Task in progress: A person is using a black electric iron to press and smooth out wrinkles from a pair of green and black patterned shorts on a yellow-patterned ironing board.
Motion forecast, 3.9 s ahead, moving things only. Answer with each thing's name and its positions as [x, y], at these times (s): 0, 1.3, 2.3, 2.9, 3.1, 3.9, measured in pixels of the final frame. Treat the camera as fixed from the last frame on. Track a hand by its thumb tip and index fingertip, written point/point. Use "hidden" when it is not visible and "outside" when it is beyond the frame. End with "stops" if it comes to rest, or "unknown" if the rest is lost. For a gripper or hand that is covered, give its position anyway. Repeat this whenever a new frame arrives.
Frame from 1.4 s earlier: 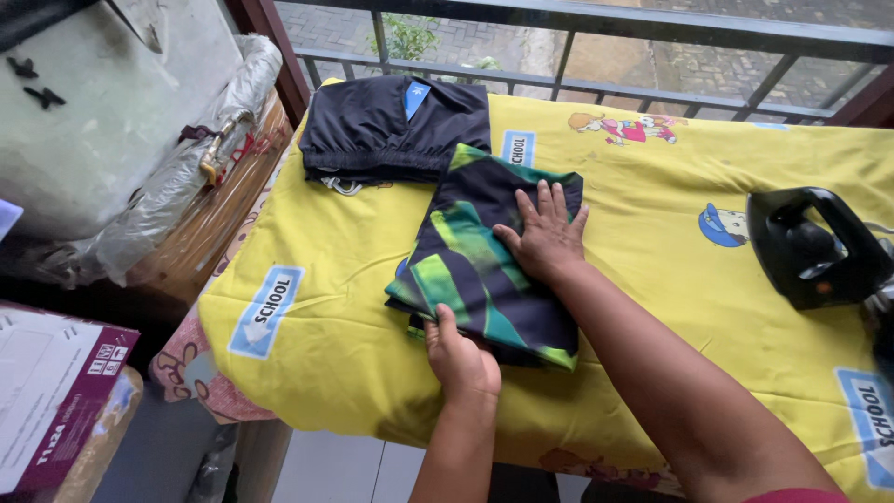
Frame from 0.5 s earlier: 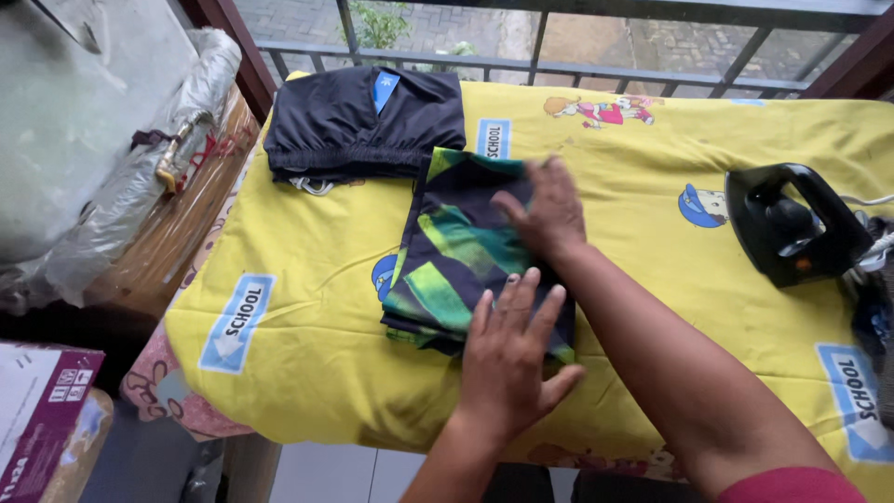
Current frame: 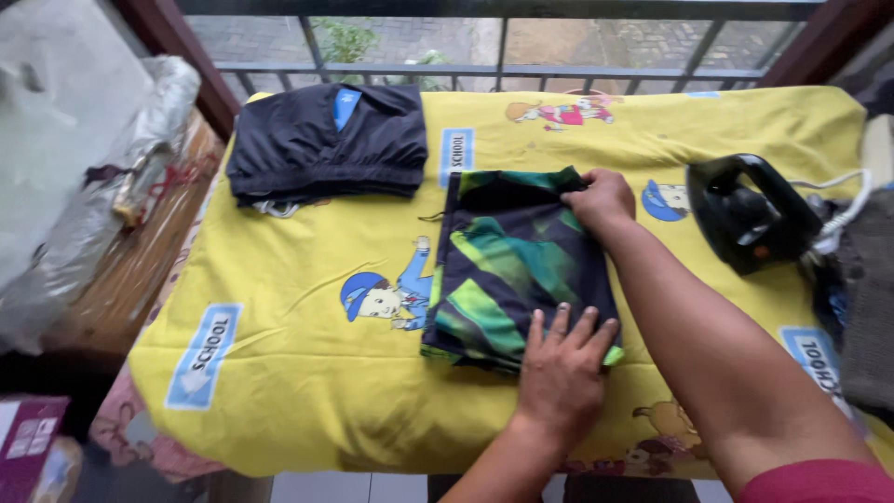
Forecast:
green and black patterned shorts: [520, 270] [594, 275] stops
black electric iron: [751, 212] [712, 214] [605, 227] [647, 238] [645, 260] [663, 327]
left hand: [599, 362]/[615, 322] [616, 348]/[551, 271] [610, 352]/[547, 274] [614, 349]/[551, 273] [612, 349]/[549, 273] [594, 325]/[544, 274]
right hand: [563, 198]/[573, 190] [690, 188]/[729, 168] [572, 200]/[602, 185] [620, 202]/[655, 199] [623, 222]/[659, 223] [647, 290]/[685, 285]

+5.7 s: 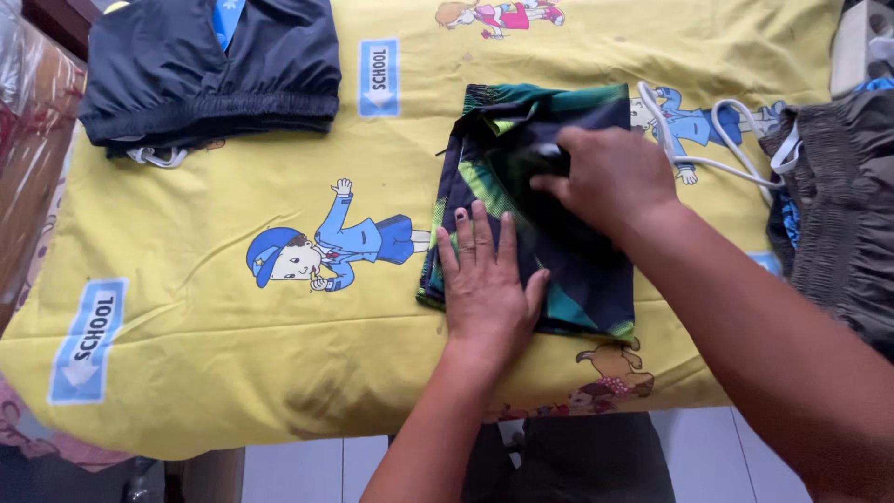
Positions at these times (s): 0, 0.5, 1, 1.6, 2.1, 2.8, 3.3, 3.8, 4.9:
black electric iron: [562, 193] [532, 123] [587, 149] [615, 154] [629, 197] [569, 289] [522, 271] [531, 142] [706, 176]
left hand: [551, 277]/[508, 216] [567, 284]/[507, 212] [585, 310]/[512, 209] [633, 321]/[581, 223] [586, 269]/[571, 206] [428, 229]/[396, 178] [468, 240]/[437, 185] [499, 256]/[467, 203] [503, 294]/[484, 231]
right hand: [537, 184]/[571, 159] [497, 96]/[538, 76] [551, 125]/[587, 107] [586, 116]/[630, 104] [618, 148]/[645, 162] [546, 274]/[570, 253] [488, 259]/[518, 228] [491, 114]/[527, 100] [695, 126]/[739, 122]

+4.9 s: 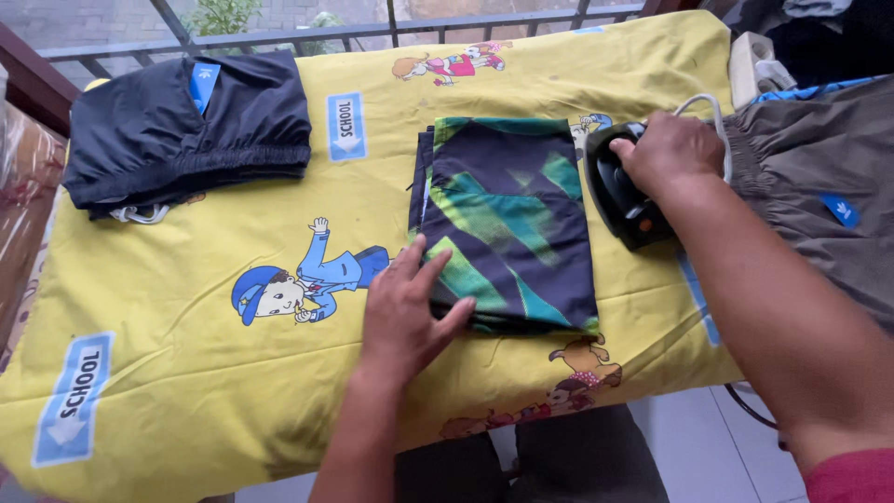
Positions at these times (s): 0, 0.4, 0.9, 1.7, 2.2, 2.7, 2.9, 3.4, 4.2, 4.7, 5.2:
green and black patterned shorts: [503, 226] [500, 225] [488, 201] [462, 240] [460, 233] stops
black electric iron: [636, 184] [645, 179] [645, 179] [645, 179] [632, 184] [467, 179] [447, 164] [464, 157] [571, 186] [488, 274] [447, 303]
left hand: [471, 305]/[448, 250] [417, 307]/[440, 278] [409, 246]/[412, 237] [398, 192]/[356, 162] [474, 250]/[434, 192] [459, 274]/[404, 216] [462, 274]/[404, 215] [459, 274]/[403, 217] [436, 251]/[394, 213] [394, 240]/[371, 206] [304, 242]/[309, 208]
right hand: [618, 143]/[654, 137] [547, 364]/[538, 280] [565, 231]/[557, 220] [500, 177]/[518, 136] [612, 151]/[645, 139] [448, 186]/[448, 154] [425, 165]/[429, 130] [435, 153]/[453, 127] [538, 158]/[575, 149] [466, 245]/[497, 226] [423, 296]/[441, 264]

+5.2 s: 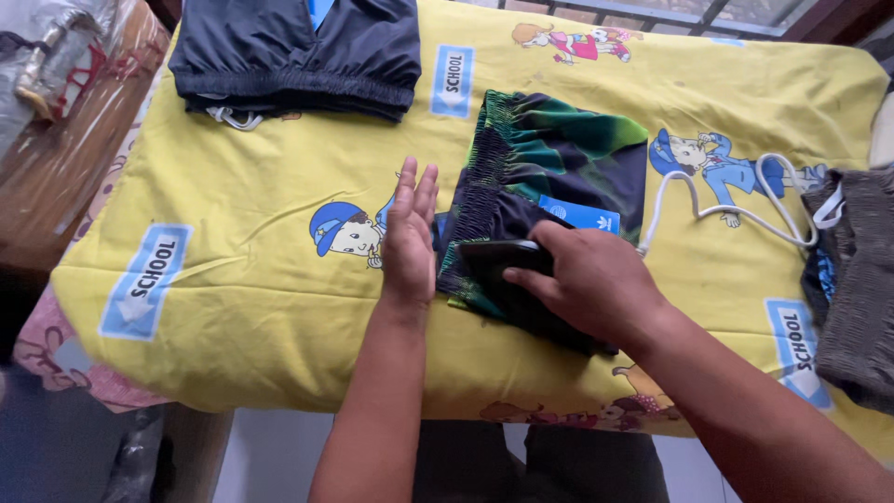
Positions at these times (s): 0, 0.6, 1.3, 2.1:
black electric iron: [545, 291] [575, 315] [654, 253] [757, 119]
left hand: [404, 189]/[409, 156] [490, 231]/[502, 187] [503, 251]/[499, 196] [509, 190]/[491, 198]
right hand: [513, 277]/[535, 249] [539, 295]/[574, 281] [636, 221]/[674, 207] [787, 127]/[789, 141]

